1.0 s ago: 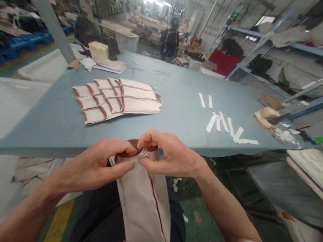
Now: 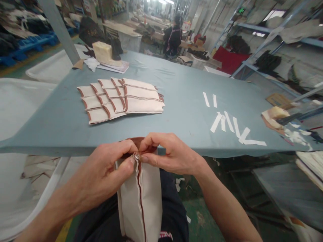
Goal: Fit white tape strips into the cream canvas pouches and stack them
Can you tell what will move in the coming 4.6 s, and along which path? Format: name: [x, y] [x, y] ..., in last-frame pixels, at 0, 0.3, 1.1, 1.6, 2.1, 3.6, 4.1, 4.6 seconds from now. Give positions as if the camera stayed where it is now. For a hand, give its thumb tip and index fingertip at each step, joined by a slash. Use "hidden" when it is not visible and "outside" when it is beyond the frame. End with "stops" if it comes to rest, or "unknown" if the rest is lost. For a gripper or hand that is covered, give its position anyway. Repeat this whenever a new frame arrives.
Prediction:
cream canvas pouch with brown trim: [140, 193] [138, 192] [134, 193] [128, 196] [129, 197] stops
left hand: [133, 156]/[131, 170] [135, 163]/[129, 178] [136, 165]/[127, 185] [138, 169]/[123, 188] [131, 164]/[123, 184] unknown
right hand: [136, 159]/[142, 158] [141, 165]/[145, 167] [143, 164]/[149, 170] [131, 183]/[147, 173] [137, 172]/[143, 171] [136, 170]/[143, 172] [136, 166]/[140, 166] [135, 167]/[139, 167]

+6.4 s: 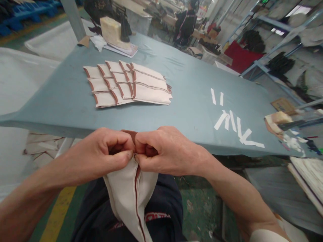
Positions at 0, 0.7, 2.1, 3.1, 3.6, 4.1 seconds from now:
cream canvas pouch with brown trim: [131, 186] [132, 183] [131, 183] [139, 180] [142, 178] [144, 181]
right hand: [141, 156]/[145, 159] [138, 154]/[144, 155] [138, 155]/[147, 154] [141, 156]/[143, 158] [153, 150]/[152, 161] [153, 151]/[154, 154]

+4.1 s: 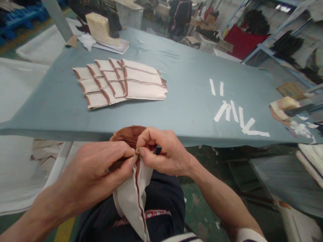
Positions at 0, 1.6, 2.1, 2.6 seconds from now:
cream canvas pouch with brown trim: [133, 182] [131, 174] [131, 175] [137, 178]
left hand: [129, 152]/[130, 166] [127, 140]/[124, 145] [134, 143]/[138, 147] [128, 147]/[139, 149]
right hand: [142, 150]/[142, 153] [126, 142]/[133, 153] [137, 150]/[149, 150] [136, 152]/[143, 149]

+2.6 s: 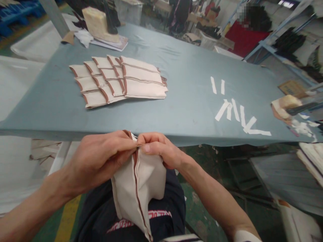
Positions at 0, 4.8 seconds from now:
white tape strip: [213, 85] [180, 119]
right hand: [134, 155]/[142, 151] [177, 100]/[181, 99]

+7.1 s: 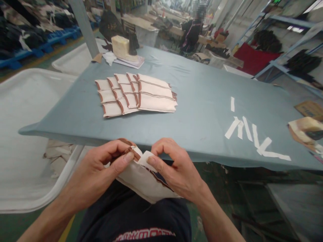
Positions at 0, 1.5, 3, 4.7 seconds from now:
cream canvas pouch with brown trim: [140, 176] [132, 178] [126, 174] [130, 177]
white tape strip: [148, 161] [135, 164] [136, 177] [140, 177]
left hand: [135, 154]/[134, 163] [133, 158]/[134, 165] [129, 163]/[135, 169] [135, 159]/[140, 160]
right hand: [147, 154]/[155, 164] [135, 161]/[142, 165] [129, 164]/[142, 170] unknown

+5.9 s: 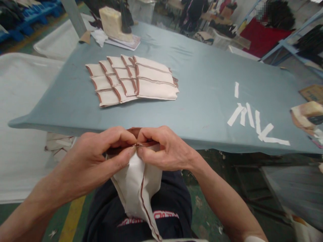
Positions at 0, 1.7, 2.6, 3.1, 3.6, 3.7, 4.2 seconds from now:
cream canvas pouch with brown trim: [136, 179] [134, 179] [137, 180] [140, 187] [137, 184] [139, 183] [141, 183]
white tape strip: [135, 169] [131, 179] [133, 183] [134, 184] [142, 185] [145, 185] [142, 184]
right hand: [141, 151]/[148, 152] [137, 154]/[142, 155] [140, 161]/[150, 164] [135, 159]/[150, 161] [142, 159]/[156, 157] [144, 160]/[156, 159] [147, 159]/[152, 160]

